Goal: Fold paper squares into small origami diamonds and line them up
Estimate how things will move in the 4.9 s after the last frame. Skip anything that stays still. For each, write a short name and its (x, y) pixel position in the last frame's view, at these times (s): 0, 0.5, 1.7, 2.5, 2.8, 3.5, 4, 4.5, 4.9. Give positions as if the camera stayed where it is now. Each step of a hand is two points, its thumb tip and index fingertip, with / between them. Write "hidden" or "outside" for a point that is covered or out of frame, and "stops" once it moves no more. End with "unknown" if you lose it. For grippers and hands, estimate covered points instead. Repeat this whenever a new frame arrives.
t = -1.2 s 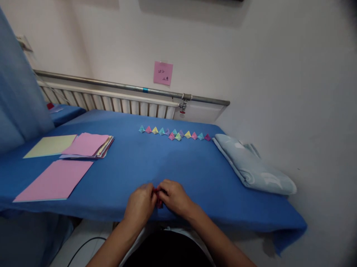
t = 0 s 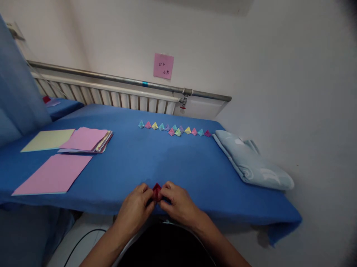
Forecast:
red origami diamond: (157, 193) (157, 195) (158, 194) (158, 195) (158, 194) (161, 196) (165, 197) stops
left hand: (153, 199)/(155, 201) (148, 193)/(156, 195) (149, 197)/(156, 199) (148, 197)/(156, 197) (147, 196)/(151, 197) (155, 199)/(154, 201) (151, 193)/(153, 193) (159, 203)/(164, 204) (162, 202)/(162, 205)
right hand: (162, 201)/(158, 202) (166, 197)/(159, 197) (163, 201)/(158, 198) (170, 197)/(165, 196) (170, 199)/(165, 201) (176, 196)/(171, 197) (179, 202)/(174, 199) (177, 198)/(166, 196) (173, 195)/(168, 198)

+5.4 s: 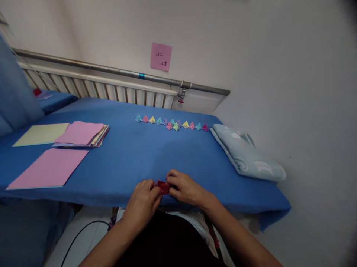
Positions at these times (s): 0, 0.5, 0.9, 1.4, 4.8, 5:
red origami diamond: (163, 188) (163, 189) (163, 189) (176, 168) (183, 127) (183, 127)
left hand: (159, 192)/(159, 196) (146, 186)/(151, 184) (145, 184)/(148, 182) (152, 174)/(155, 175) unknown
right hand: (171, 188)/(168, 192) (174, 193)/(170, 193) (172, 192)/(167, 195) (183, 172)/(179, 174) (190, 128)/(188, 129) (191, 130)/(189, 131)

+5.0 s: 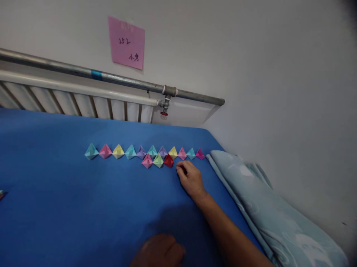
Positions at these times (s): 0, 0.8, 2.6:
right hand: (180, 167)/(176, 169) (183, 166)/(181, 166) (177, 201)/(176, 196)

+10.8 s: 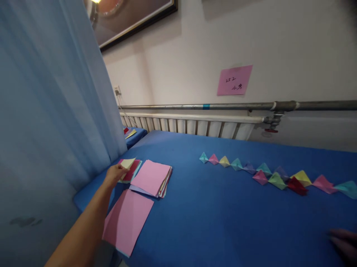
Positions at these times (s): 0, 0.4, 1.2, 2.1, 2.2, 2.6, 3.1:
pale yellow paper square: (127, 165) (142, 156) outside outside outside outside outside
left hand: (128, 168)/(126, 166) (141, 176)/(140, 174) outside outside outside outside outside

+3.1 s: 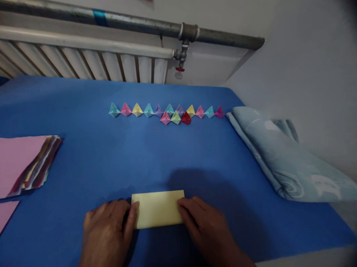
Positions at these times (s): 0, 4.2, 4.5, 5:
pale yellow paper square: (158, 209) hidden (157, 207) (158, 219)

